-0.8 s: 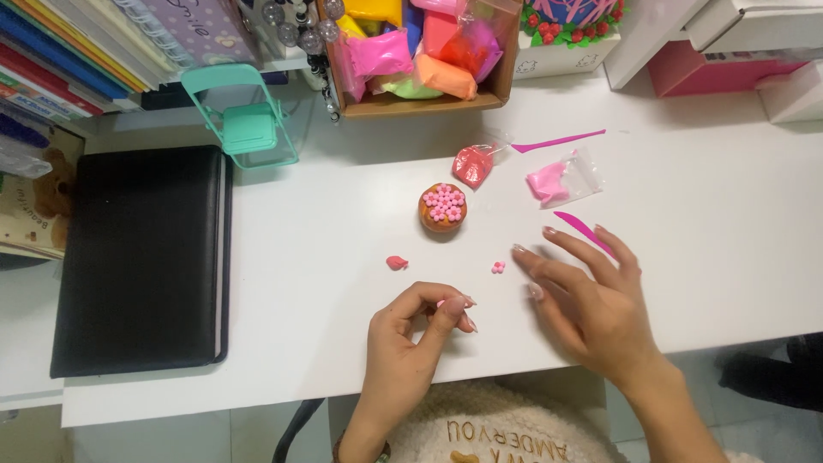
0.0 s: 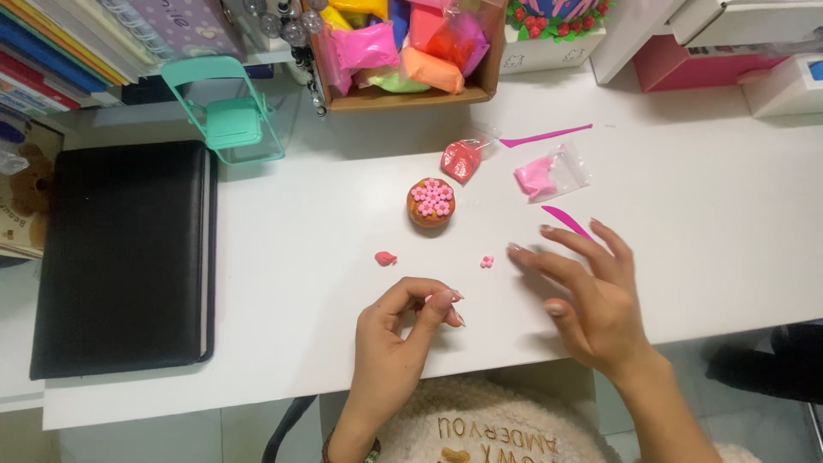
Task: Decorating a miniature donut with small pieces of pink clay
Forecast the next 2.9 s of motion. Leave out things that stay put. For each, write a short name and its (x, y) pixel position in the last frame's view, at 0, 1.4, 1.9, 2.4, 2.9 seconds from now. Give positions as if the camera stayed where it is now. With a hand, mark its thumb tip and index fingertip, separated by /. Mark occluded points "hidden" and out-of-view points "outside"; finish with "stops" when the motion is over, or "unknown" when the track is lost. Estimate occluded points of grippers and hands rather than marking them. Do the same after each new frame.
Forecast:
right hand: (553, 303)/(529, 260) (497, 252)/(513, 226) (506, 242)/(507, 220) (497, 247)/(500, 214) (518, 240)/(502, 221)

